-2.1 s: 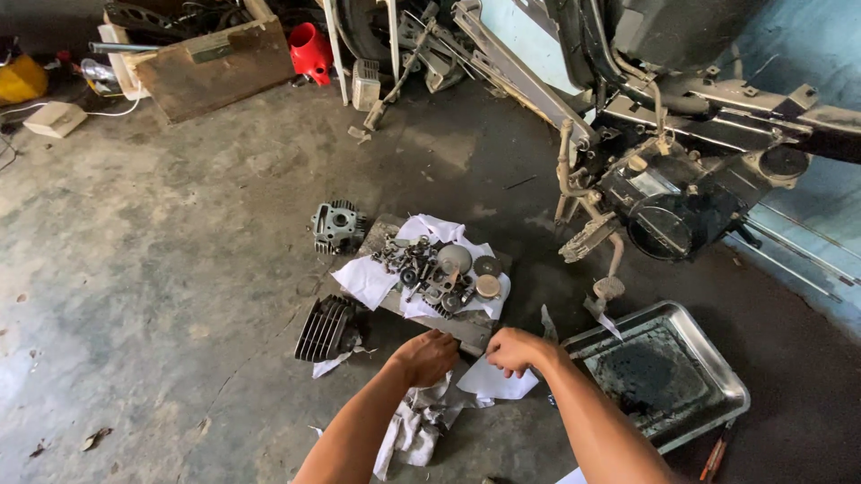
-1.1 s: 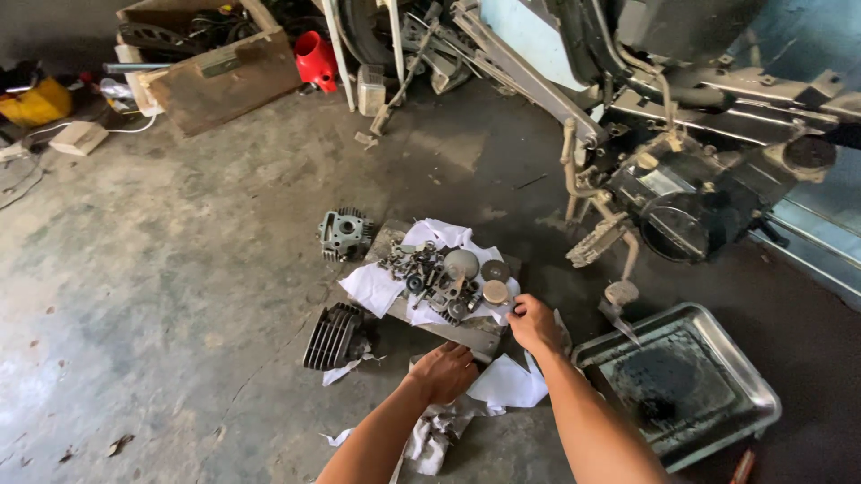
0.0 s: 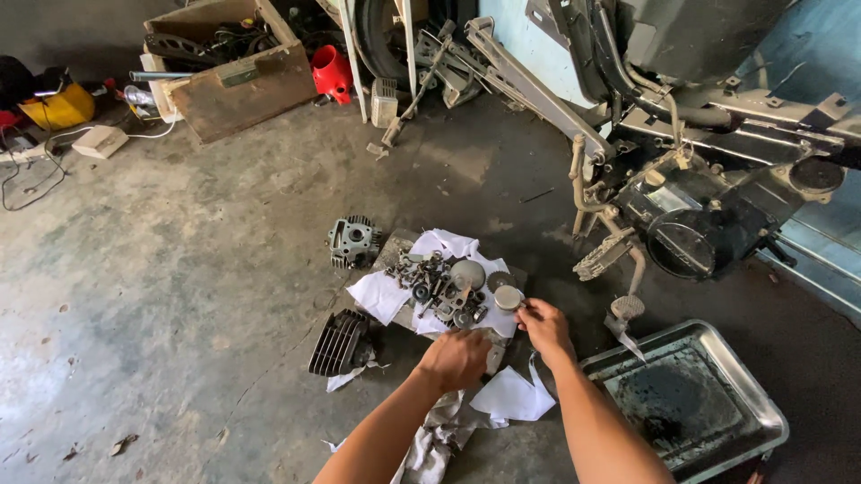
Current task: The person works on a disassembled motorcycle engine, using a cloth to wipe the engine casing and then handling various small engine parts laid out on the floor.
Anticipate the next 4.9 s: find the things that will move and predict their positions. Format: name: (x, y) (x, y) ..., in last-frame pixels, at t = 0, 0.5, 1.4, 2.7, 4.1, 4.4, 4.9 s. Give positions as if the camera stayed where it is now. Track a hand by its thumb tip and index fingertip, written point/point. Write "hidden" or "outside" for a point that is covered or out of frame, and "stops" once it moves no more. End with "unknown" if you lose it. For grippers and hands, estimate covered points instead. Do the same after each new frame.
silver engine piston: (509, 297) (472, 255) (418, 246) (417, 273) (431, 242) stops
left hand: (480, 360)/(482, 351) (460, 253)/(450, 245) (423, 263)/(410, 223) (415, 251)/(409, 249) (425, 266)/(423, 228) (420, 261)/(415, 231) (421, 262)/(417, 233)
right hand: (520, 310)/(520, 303) (486, 266)/(487, 253) (459, 229)/(451, 238) (424, 301)/(419, 256) (438, 259)/(443, 219) (437, 254)/(439, 213) (440, 248)/(442, 227)

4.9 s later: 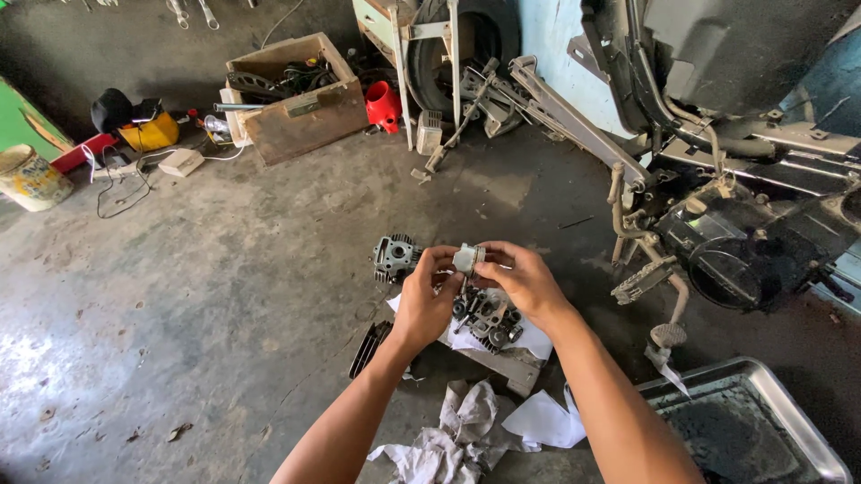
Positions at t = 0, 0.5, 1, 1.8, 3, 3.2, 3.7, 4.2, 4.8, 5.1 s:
left hand: (457, 275)/(454, 249) (455, 274)/(455, 250) (456, 274)/(455, 250) (473, 296)/(463, 247) (450, 279)/(450, 251) (451, 280)/(452, 253) stops
right hand: (474, 263)/(477, 245) (474, 265)/(473, 246) (474, 264)/(475, 252) (478, 256)/(476, 251) (462, 286)/(469, 253) (466, 284)/(470, 254) (468, 284)/(472, 251) (471, 277)/(475, 249) (475, 258)/(470, 259) (480, 257)/(473, 270)

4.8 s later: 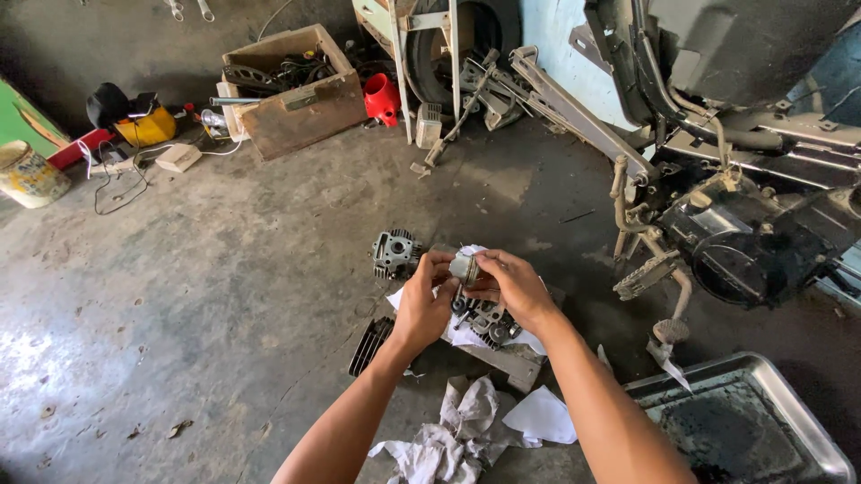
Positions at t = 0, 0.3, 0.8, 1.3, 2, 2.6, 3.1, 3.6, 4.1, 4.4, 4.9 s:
silver engine piston: (464, 268) (466, 268) (466, 270) (463, 273) (456, 270) (453, 269) (456, 267) (456, 275) (461, 284) (465, 293) (471, 289)
left hand: (455, 282)/(451, 258) (456, 282)/(453, 259) (456, 283)/(455, 261) (454, 284)/(450, 263) (449, 283)/(446, 260) (445, 282)/(442, 260) (460, 287)/(446, 256) (463, 291)/(453, 257) (466, 305)/(460, 268) (469, 316)/(466, 276) (479, 318)/(473, 274)
right hand: (476, 255)/(471, 256) (481, 254)/(474, 266) (480, 252)/(475, 276) (473, 254)/(469, 275) (471, 264)/(472, 263) (468, 267)/(471, 259) (470, 261)/(473, 251) (472, 271)/(474, 260) (483, 281)/(482, 270) (486, 286)/(485, 277) (485, 272)/(483, 265)

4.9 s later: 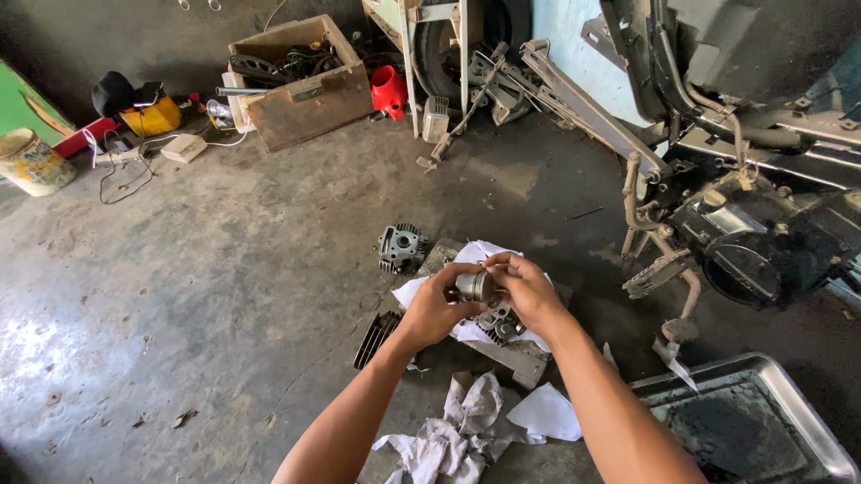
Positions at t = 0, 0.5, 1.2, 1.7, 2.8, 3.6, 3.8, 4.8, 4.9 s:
silver engine piston: (475, 285) (465, 282) (466, 275) (461, 274) (460, 275) (465, 272) (467, 272) (488, 270) (494, 269)
left hand: (482, 314)/(477, 270) (477, 306)/(471, 266) (458, 294)/(461, 258) (454, 292)/(455, 260) (454, 290)/(454, 258) (459, 291)/(460, 258) (460, 291)/(462, 259) (473, 289)/(480, 258) (479, 287)/(488, 257)
right hand: (489, 268)/(486, 261) (476, 269)/(476, 260) (477, 272)/(477, 258) (462, 294)/(472, 261) (460, 296)/(469, 262) (467, 287)/(475, 266) (468, 286)/(476, 262) (489, 284)/(496, 260) (497, 284)/(502, 260)

